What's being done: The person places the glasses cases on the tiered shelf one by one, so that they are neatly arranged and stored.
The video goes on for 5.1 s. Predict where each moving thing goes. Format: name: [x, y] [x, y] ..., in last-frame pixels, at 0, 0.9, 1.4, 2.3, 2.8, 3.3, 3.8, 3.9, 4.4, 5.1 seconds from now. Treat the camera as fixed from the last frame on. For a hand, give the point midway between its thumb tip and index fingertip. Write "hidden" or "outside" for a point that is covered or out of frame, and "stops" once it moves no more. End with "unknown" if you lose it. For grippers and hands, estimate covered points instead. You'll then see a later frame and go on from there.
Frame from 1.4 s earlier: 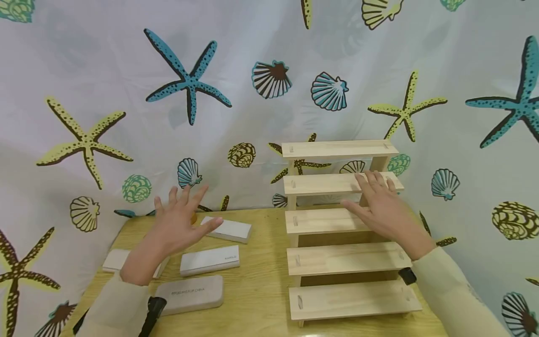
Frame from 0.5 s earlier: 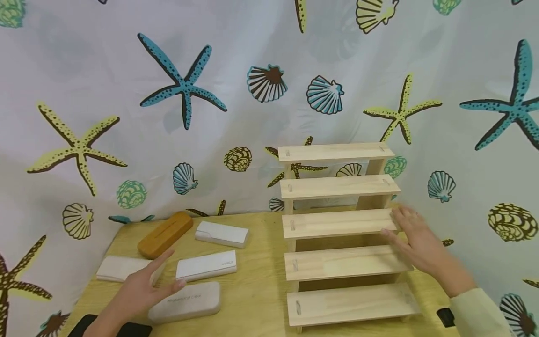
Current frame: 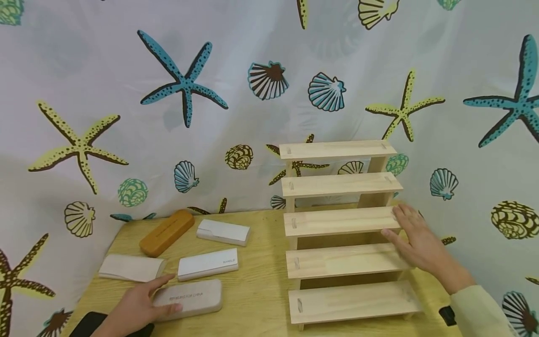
beige rounded glasses case with lettering: [187, 299] [187, 299] [186, 298] [208, 226] [247, 189] [293, 164] [329, 148] [336, 148] [364, 147] [366, 147]
left hand: [175, 276] [172, 286] [170, 283] [187, 220] [223, 189] [265, 167] [297, 150] [303, 149] [328, 147] [331, 150]

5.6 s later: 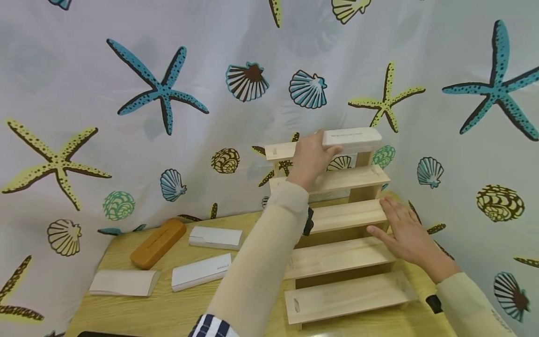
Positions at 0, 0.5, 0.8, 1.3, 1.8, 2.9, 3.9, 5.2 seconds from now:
slim white glasses case with small logo: [201, 272] [201, 272] [201, 272] [201, 272] [201, 272] [201, 272] [190, 273] [189, 267]
left hand: [314, 143] [311, 139] [311, 138] [304, 136] [246, 158] [184, 238] [185, 256] [184, 259]

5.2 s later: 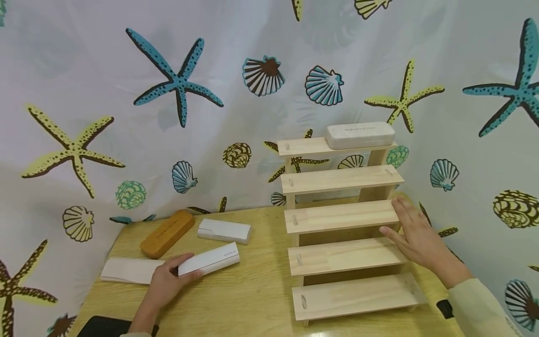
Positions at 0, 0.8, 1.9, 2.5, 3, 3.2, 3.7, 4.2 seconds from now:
slim white glasses case with small logo: [208, 260] [201, 222] [240, 158] [261, 150] [278, 146] [283, 145] [293, 143] [300, 144]
left hand: [192, 251] [185, 217] [218, 160] [239, 153] [254, 149] [257, 147] [265, 144] [271, 142]

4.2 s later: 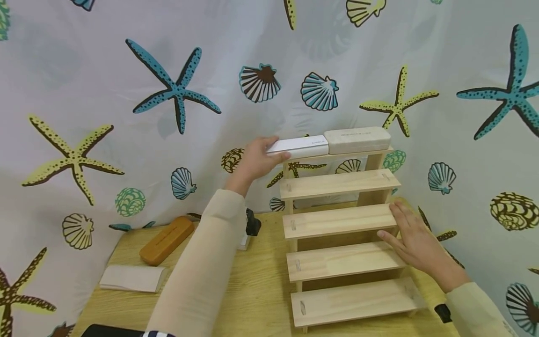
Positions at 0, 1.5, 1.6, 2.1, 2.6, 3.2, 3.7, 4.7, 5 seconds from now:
white glasses case with curved flap: [244, 242] [244, 242] [244, 242] [244, 242] [244, 242] [244, 242] [219, 238] [216, 245] [216, 245]
left hand: [269, 147] [242, 148] [239, 151] [207, 174] [195, 196] [194, 213] [195, 219] [205, 237] [204, 238]

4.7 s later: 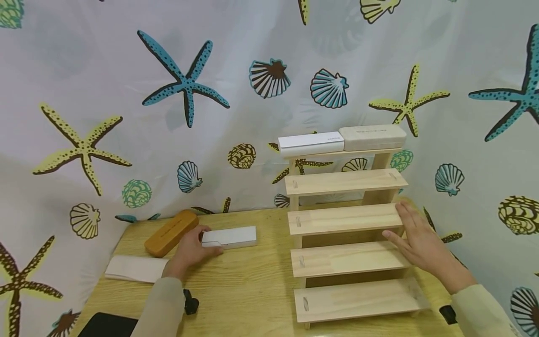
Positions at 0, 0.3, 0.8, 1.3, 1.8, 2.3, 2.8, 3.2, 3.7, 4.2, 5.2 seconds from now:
white glasses case with curved flap: [229, 238] [229, 238] [231, 238] [229, 230] [228, 216] [239, 199] [262, 186] [282, 181] [308, 179] [330, 176] [375, 166]
left hand: [209, 232] [208, 232] [212, 235] [208, 228] [207, 218] [215, 202] [233, 190] [250, 183] [275, 180] [294, 175] [336, 170]

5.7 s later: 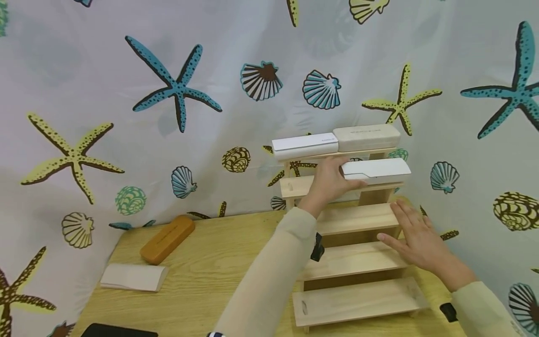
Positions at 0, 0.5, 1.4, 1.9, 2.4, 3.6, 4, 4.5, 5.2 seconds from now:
left hand: [335, 170] [336, 171] [335, 170] [318, 170] [273, 175] [173, 216] [155, 227] [150, 235] [153, 236]

